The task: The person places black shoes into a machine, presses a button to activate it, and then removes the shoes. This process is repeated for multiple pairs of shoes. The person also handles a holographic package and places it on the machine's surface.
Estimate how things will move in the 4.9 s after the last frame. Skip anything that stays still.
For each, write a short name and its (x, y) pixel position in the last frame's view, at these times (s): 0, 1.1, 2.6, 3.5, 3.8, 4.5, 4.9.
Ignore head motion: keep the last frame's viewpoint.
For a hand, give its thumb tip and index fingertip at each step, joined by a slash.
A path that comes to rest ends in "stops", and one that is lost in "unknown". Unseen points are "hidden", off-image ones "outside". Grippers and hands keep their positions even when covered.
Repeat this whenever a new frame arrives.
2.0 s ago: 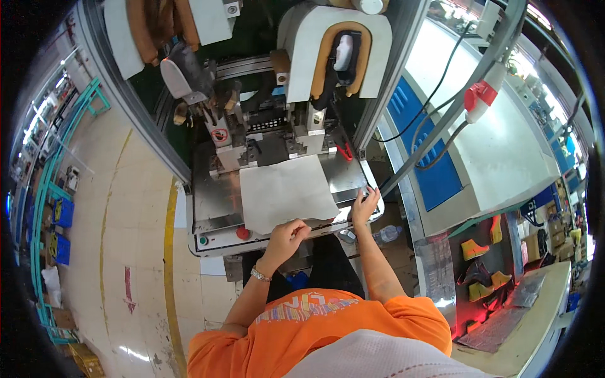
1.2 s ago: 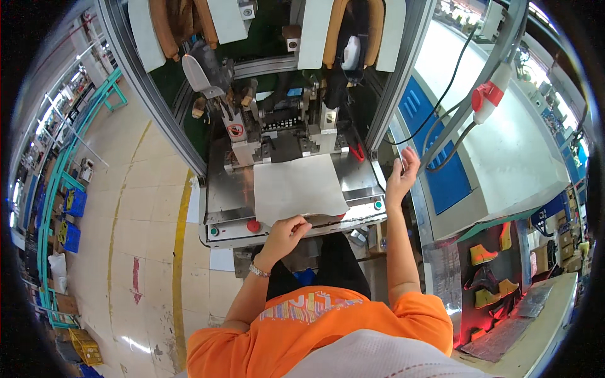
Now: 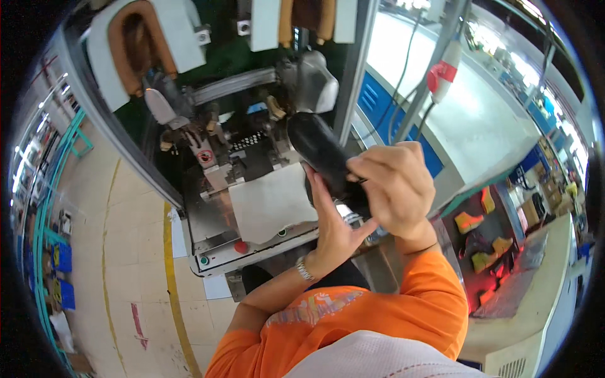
black leather ankle boot upper: (326, 159) (503, 225) (507, 222) (507, 222) (507, 222) hidden hidden
black leather ankle boot upper: hidden hidden (493, 282) (515, 247) (497, 245) (358, 205) (276, 223)
left hand: (375, 215)/(332, 176) (349, 244)/(351, 244) (465, 186)/(473, 164) (466, 196)/(473, 171) (463, 222)/(471, 240) (336, 240)/(337, 178) (238, 194)/(256, 192)
right hand: (365, 174)/(361, 160) (511, 225)/(512, 231) (494, 275)/(490, 277) (535, 273)/(527, 252) (501, 307)/(488, 272) (392, 178)/(367, 170) (292, 190)/(272, 191)

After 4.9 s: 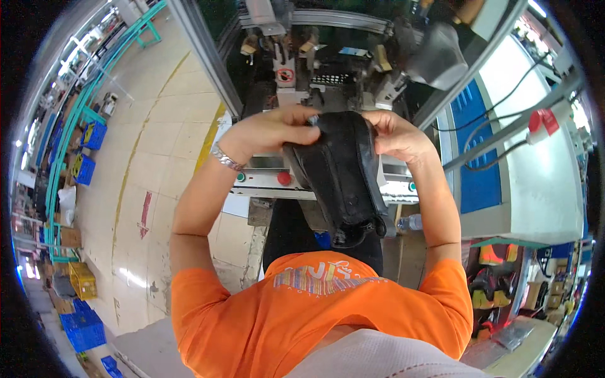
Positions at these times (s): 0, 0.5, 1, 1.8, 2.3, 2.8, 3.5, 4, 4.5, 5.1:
black leather ankle boot upper: (340, 175) (264, 57) (274, 16) (257, 12) (265, 4) (265, 7) (263, 16) stops
left hand: (319, 128)/(334, 133) (229, 21)/(239, 25) outside (255, 45)/(262, 20) (260, 68)/(271, 36) (264, 75)/(273, 42) (244, 177)/(228, 168) (239, 175)/(224, 169) (233, 176)/(223, 173) (225, 169)/(216, 173)
right hand: (379, 150)/(353, 140) (315, 20)/(304, 16) outside (301, 59)/(292, 57) (303, 54)/(300, 56) (303, 60)/(299, 58) (387, 138)/(391, 131) (429, 181)/(436, 183) (425, 182)/(430, 184) (420, 180)/(424, 183)

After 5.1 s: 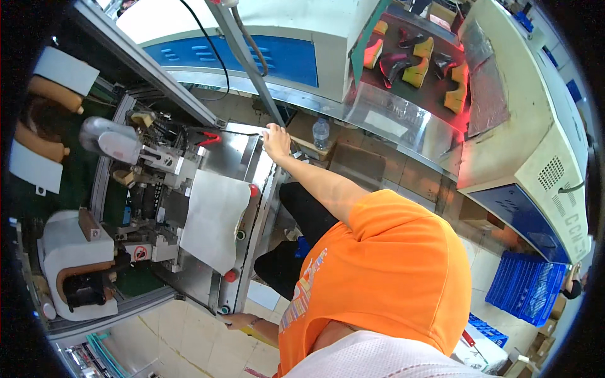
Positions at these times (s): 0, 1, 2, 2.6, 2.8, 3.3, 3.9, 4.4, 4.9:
black leather ankle boot upper: (442, 64) (442, 64) (444, 61) (398, 51) (346, 36) (277, 114) (187, 207) (120, 141) (125, 150)
left hand: (222, 315)/(225, 322) (223, 297)/(230, 288) (220, 286)/(223, 284) (303, 170)/(323, 163) (294, 89)/(331, 80) (213, 87)/(250, 78) (142, 207)/(153, 214) (80, 158)/(83, 158) (164, 187)/(158, 188)
right hand: (264, 132)/(269, 127) (418, 90)/(420, 86) (448, 62)/(453, 61) (420, 25)/(408, 16) (418, 21)/(414, 11) (296, 55)/(276, 50) (175, 123)/(179, 130) (106, 100)/(102, 105) (182, 149)/(170, 162)

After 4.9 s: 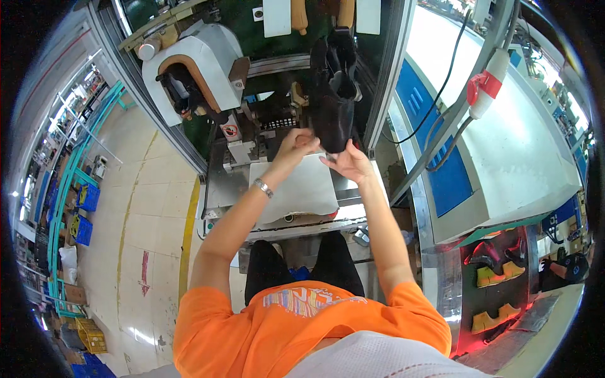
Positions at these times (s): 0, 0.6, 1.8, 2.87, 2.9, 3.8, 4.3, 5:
black leather ankle boot upper: (184, 93) (184, 93) (184, 93) (184, 93) (184, 93) (184, 93) (183, 89) (355, 243)
black leather ankle boot upper: (334, 90) (332, 78) (324, 76) (326, 56) (324, 57) (328, 70) stops
left hand: (313, 137)/(307, 130) (342, 149)/(350, 117) (341, 147)/(351, 120) (329, 102)/(332, 86) (329, 102)/(332, 86) (270, 184)/(273, 171) (204, 175)/(201, 163) (349, 219)/(356, 220)
right hand: (350, 138)/(334, 131) (339, 117)/(327, 119) (383, 182)/(395, 179) (384, 199)/(395, 198) (384, 199)/(395, 198) (293, 120)/(291, 110) (184, 64)/(180, 59) (343, 277)/(365, 246)

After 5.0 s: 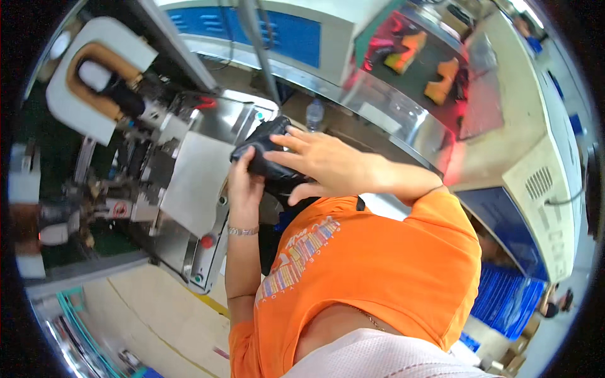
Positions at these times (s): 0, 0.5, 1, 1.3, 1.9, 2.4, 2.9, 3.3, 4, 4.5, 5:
black leather ankle boot upper: (269, 156) (411, 78) (415, 65) stops
left hand: (249, 148)/(256, 142) (315, 115)/(319, 102) (405, 196)/(411, 175) (415, 225)/(415, 201) (322, 296)/(331, 247) (271, 310)/(247, 330) (274, 273)/(257, 325) (293, 277)/(266, 317) (272, 310)/(257, 316) outside (238, 204)/(238, 202)
right hand: (293, 188)/(275, 147) (430, 73)/(430, 64) (377, 111)/(380, 100) (331, 109)/(330, 97) (268, 102)/(269, 94) (478, 207)/(485, 212) (474, 237)/(474, 226) (492, 230)/(503, 213) (513, 231)/(499, 208) (426, 101)/(379, 91) (226, 113)/(235, 117)

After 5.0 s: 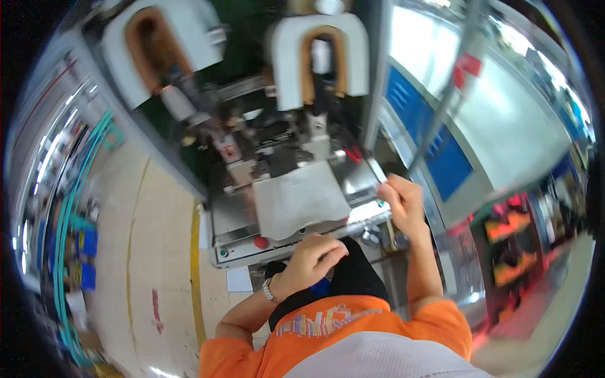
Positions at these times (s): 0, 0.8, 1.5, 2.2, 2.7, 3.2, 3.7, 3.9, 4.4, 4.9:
black leather ankle boot upper: (322, 68) (322, 68) (322, 68) (332, 88) (362, 184) (413, 226) (529, 241) (529, 238) (528, 232) (528, 232)
left hand: (336, 250)/(336, 249) (334, 235)/(332, 240) (303, 233)/(302, 229) (343, 205)/(335, 181) (397, 218)/(380, 195) (404, 211)/(416, 218) (367, 238)/(372, 238) (374, 241)/(380, 241) (364, 250)/(370, 248) (311, 245)/(314, 240)
right hand: (384, 186)/(385, 194) (395, 202)/(395, 202) (410, 112)/(410, 105) (367, 89)/(360, 80) (382, 204)/(391, 162) (431, 263)/(432, 250) (535, 239)/(533, 243) (524, 221)/(525, 228) (403, 234)/(406, 229) (387, 190)/(388, 187)

